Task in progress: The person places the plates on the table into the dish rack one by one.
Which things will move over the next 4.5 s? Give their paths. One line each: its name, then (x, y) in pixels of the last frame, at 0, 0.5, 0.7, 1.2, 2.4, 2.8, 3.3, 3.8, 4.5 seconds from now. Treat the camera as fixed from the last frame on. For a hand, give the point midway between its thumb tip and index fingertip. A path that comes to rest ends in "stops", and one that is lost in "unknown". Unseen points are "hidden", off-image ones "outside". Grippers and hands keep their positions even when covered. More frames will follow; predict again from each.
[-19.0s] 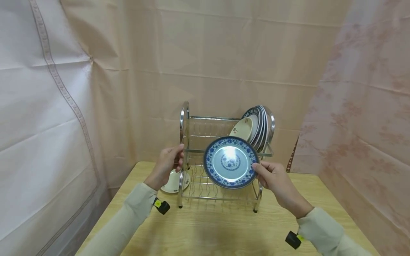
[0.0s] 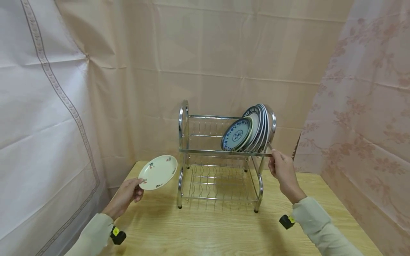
cream plate with small flower motifs: (158, 172) (163, 178) (167, 181) (173, 187) (186, 197) (188, 198) (191, 199) (194, 200) (199, 199)
left hand: (145, 182) (150, 185) (154, 187) (159, 191) (171, 197) (173, 197) (176, 198) (179, 198) (183, 198)
right hand: (272, 155) (272, 155) (272, 156) (273, 156) (272, 157) (270, 159) (249, 182) (235, 198) (226, 205)

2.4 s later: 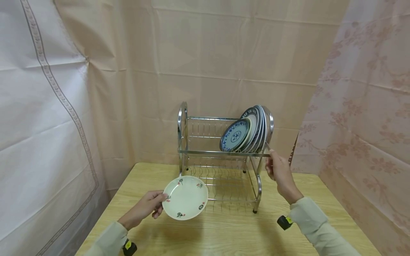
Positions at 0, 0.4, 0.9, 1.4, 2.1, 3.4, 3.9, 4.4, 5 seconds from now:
cream plate with small flower motifs: (185, 198) (188, 198) (191, 200) (194, 200) (198, 199) (207, 207) (209, 209) (212, 209) (214, 207)
left hand: (170, 198) (173, 198) (175, 199) (178, 199) (183, 199) (172, 172) (181, 155) (181, 152) (180, 152)
right hand: (269, 157) (268, 159) (248, 183) (234, 198) (225, 205) (226, 211) (228, 212) (231, 211) (234, 210)

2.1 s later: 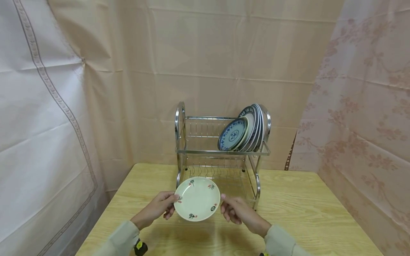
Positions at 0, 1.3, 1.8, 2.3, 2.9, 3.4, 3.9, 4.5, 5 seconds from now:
cream plate with small flower motifs: (197, 199) (206, 207) (207, 209) (211, 208) (212, 207) (215, 202) (215, 197) (218, 185) (217, 175)
left hand: (181, 199) (170, 172) (179, 155) stops
right hand: (223, 204) (225, 210) (227, 211) (230, 210) (233, 209) (237, 203) (238, 199) (242, 189) (241, 178)

